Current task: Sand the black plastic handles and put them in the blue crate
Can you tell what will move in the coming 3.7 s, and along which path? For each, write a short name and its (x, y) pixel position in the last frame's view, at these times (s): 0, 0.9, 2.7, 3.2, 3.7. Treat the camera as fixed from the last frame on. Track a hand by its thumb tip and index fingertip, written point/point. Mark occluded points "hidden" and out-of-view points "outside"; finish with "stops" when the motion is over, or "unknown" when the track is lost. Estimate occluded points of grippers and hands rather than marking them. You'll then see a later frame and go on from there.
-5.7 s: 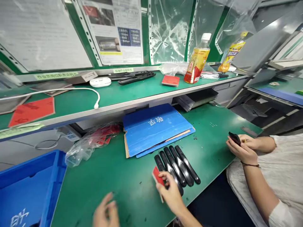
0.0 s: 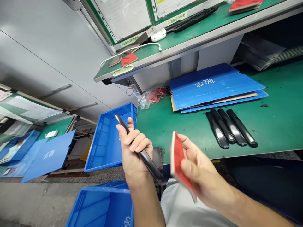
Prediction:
red sanding pad: (181, 164) (265, 143) (160, 174) (172, 111) hidden
black plastic handle: (140, 150) (172, 130) stops
black plastic handle: (217, 130) (217, 130) (164, 142) (141, 151) (154, 150)
left hand: (118, 128)/(130, 119) (199, 124)/(202, 119) (157, 129)/(168, 128) (143, 144)/(149, 135) (156, 145)/(152, 136)
right hand: (181, 166)/(172, 144) (276, 136)/(253, 135) (168, 177)/(151, 166) (177, 113)/(165, 109) (162, 161)/(152, 148)

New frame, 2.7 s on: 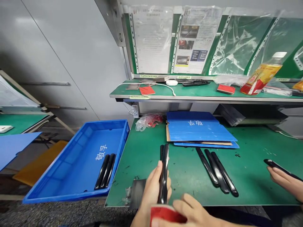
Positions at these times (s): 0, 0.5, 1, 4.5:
red sanding pad: (166, 215) (176, 145) hidden (192, 160)
black plastic handle: (164, 175) (138, 181) (152, 183) (179, 165)
black plastic handle: (207, 167) (207, 167) (207, 167) (177, 188)
left hand: (163, 160)/(169, 160) (144, 173)/(147, 163) (156, 177)/(151, 165) (182, 173)/(185, 172)
right hand: (173, 220)/(157, 204) (180, 148)/(170, 141) (166, 198)/(158, 182) (200, 170)/(188, 162)

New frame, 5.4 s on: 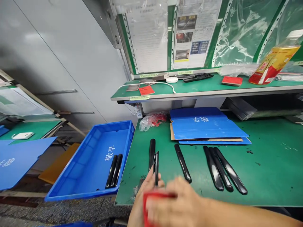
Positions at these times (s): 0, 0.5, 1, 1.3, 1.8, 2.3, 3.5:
red sanding pad: (155, 207) (178, 150) (185, 127) (181, 178) (175, 156) (169, 153) hidden
black plastic handle: (164, 187) (150, 185) (145, 176) (142, 172) (144, 177) (133, 191) (156, 162)
right hand: (161, 214)/(145, 211) (185, 154)/(173, 144) (209, 155)/(192, 138) (193, 173)/(174, 165) (171, 167)/(169, 155) (170, 167)/(166, 151) unknown

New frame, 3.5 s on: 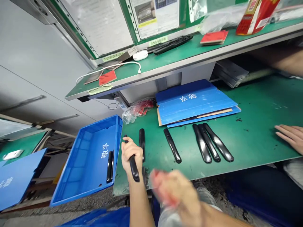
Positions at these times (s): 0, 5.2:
black plastic handle: (132, 160) (172, 144)
black plastic handle: (202, 143) (112, 185)
left hand: (128, 144)/(125, 142) (92, 167)/(88, 161)

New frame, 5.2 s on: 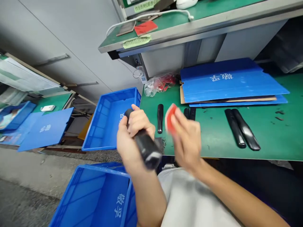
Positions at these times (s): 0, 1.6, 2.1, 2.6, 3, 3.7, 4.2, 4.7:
red sanding pad: hidden hidden hidden hidden (295, 152) (172, 148) (183, 125) (162, 144)
black plastic handle: (143, 140) (144, 129) (168, 119) (160, 114) stops
black plastic handle: (235, 128) (235, 128) (235, 128) (235, 128) (230, 125) (172, 150) (169, 145) (164, 144)
left hand: (132, 117)/(131, 110) (140, 108)/(146, 104) (175, 113)/(171, 108) (235, 120)/(229, 111) (235, 135)/(230, 124) (167, 133)/(175, 129) (161, 130)/(164, 129) (163, 139)/(165, 130)

